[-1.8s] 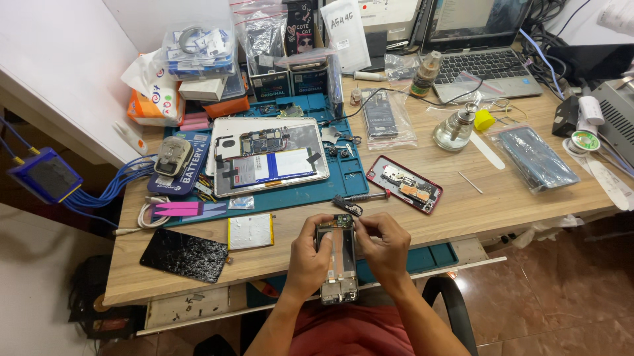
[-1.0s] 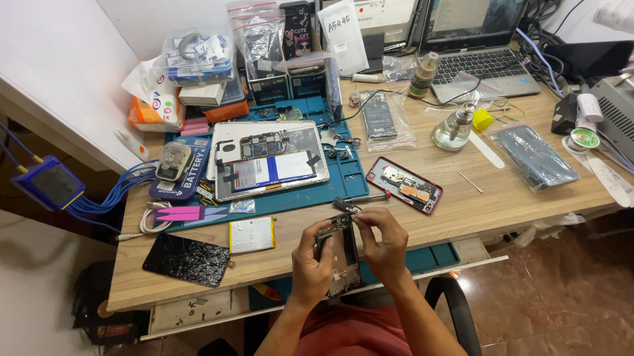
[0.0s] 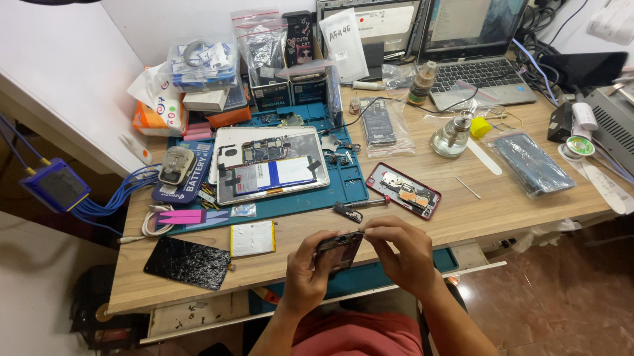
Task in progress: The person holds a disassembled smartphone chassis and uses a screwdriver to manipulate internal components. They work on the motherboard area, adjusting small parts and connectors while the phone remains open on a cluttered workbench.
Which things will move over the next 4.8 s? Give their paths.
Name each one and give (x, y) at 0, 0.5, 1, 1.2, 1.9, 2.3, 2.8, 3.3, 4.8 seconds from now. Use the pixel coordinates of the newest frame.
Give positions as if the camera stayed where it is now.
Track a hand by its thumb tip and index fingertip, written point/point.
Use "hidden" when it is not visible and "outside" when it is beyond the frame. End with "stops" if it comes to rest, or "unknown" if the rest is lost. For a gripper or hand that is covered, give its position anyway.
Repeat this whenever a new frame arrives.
disassembled smartphone chassis: (339, 250) (335, 242) (333, 241) (333, 241) (340, 239) (335, 237) (327, 237) (311, 261) (335, 218)
small metal pry blade: (362, 229) (360, 228) (354, 230) (353, 231) hidden hidden (350, 206) hidden (346, 176)
left hand: (337, 257)/(338, 238) (335, 251)/(341, 233) (334, 250)/(340, 234) (334, 251)/(341, 234) (337, 250)/(343, 233) (334, 248)/(337, 230) (321, 240)/(319, 222) (315, 240)/(317, 221) (315, 209)/(354, 205)
right hand: (370, 242)/(369, 240) (374, 245)/(367, 242) (369, 252)/(361, 245) (364, 255)/(358, 247) (366, 229)/(365, 233) (359, 229)/(359, 222) (365, 216)/(361, 210) (362, 230)/(360, 226) (352, 184)/(354, 182)

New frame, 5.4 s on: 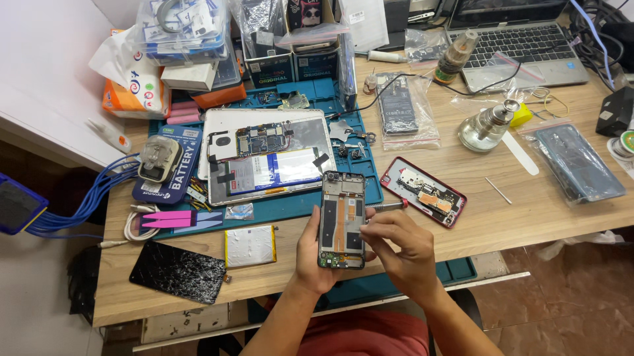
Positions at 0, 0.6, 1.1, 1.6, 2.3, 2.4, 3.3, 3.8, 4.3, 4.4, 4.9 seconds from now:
small metal pry blade: (361, 229) hidden hidden hidden hidden hidden hidden hidden hidden hidden (348, 245)
left hand: (317, 211)/(363, 208) (313, 212)/(366, 215) (312, 213)/(366, 216) (315, 213)/(367, 217) (314, 213)/(367, 217) (316, 213)/(367, 216) (319, 215)/(368, 215) (317, 214)/(370, 219) (324, 217)/(366, 212) (324, 216)/(369, 216) (319, 216)/(356, 212)
right hand: (366, 241)/(362, 236) (352, 262)/(349, 261) (348, 264)/(347, 262) (340, 264)/(342, 264) (344, 265)/(346, 264) (348, 259)/(347, 256) (349, 261)/(349, 260) (346, 266)/(347, 264) (347, 257)/(349, 262) (345, 260)/(346, 263) (357, 247)/(359, 252)

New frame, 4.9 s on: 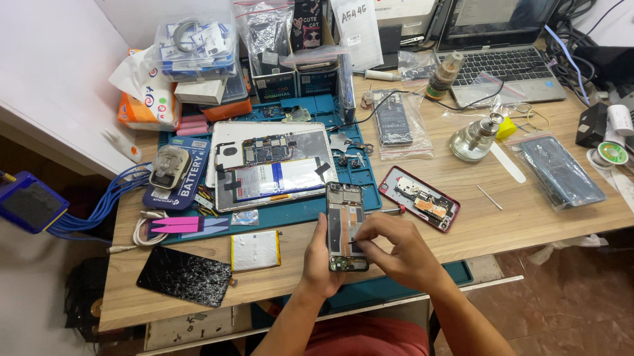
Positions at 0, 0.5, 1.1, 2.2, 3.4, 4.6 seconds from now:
disassembled smartphone chassis: (346, 226) (340, 226) (304, 222) (308, 227) (300, 227) (308, 228)
small metal pry blade: (353, 242) (359, 260) (389, 237) (384, 237) stops
left hand: (323, 220)/(357, 217) (314, 219)/(357, 212) (277, 226)/(310, 203) (280, 229)/(312, 207) (274, 235)/(305, 209) (285, 233)/(329, 216)
right hand: (360, 246)/(362, 250) (368, 265)/(365, 263) (395, 247)/(392, 243) (369, 164)/(358, 159) (345, 272)/(348, 269) (325, 283)/(326, 286)

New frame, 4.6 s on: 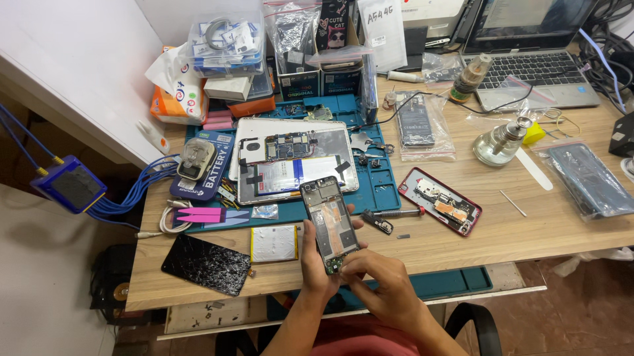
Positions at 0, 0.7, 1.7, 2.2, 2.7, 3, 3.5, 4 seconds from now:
right hand: (346, 277)/(347, 280) (338, 279)/(342, 282) (337, 283)/(346, 286) (346, 276)/(355, 278) (359, 264)/(364, 265) (363, 265)/(368, 257) (357, 262)/(359, 263) (352, 267)/(355, 270)

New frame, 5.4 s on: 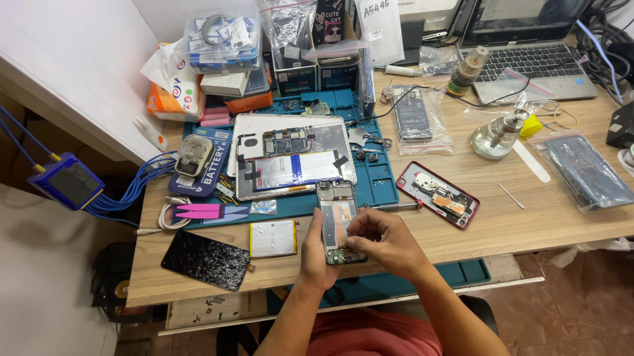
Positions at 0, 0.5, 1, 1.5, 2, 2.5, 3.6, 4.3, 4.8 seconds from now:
right hand: (347, 249)/(347, 240) (348, 251)/(349, 244) (347, 252)/(351, 251) (349, 258)/(349, 260) (346, 251)/(347, 253) (345, 248)/(346, 242) (349, 255)/(351, 261) (343, 249)/(342, 240) (347, 248)/(348, 238)

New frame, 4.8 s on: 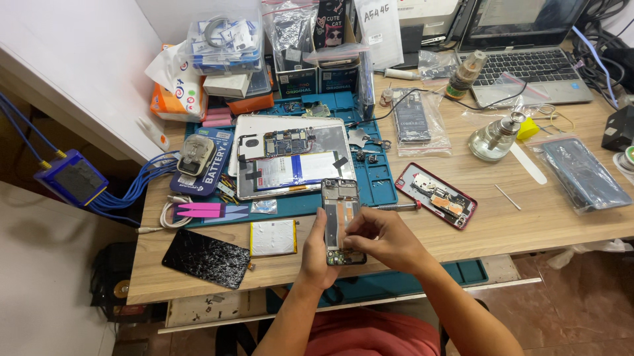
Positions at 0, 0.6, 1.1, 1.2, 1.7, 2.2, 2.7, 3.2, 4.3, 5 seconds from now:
disassembled smartphone chassis: (343, 222) (342, 221) (343, 220) (342, 220) (343, 212) (342, 218) (342, 220) (343, 218) (347, 207) (331, 219)
left hand: (319, 204)/(355, 212) (319, 210)/(360, 211) (321, 203)/(360, 206) (318, 199)/(360, 210) (319, 205)/(338, 233) (320, 197)/(356, 210) (318, 205)/(363, 207) (324, 203)/(338, 227) (326, 203)/(348, 223) (305, 217)/(344, 203)
right hand: (346, 247)/(347, 238) (343, 254)/(345, 252) (343, 251)/(340, 255) (342, 252)/(339, 255) (330, 243)/(327, 244) (339, 250)/(334, 256) (344, 251)/(338, 256) (336, 250)/(335, 264) (335, 243)/(328, 250) (359, 265)/(360, 265)

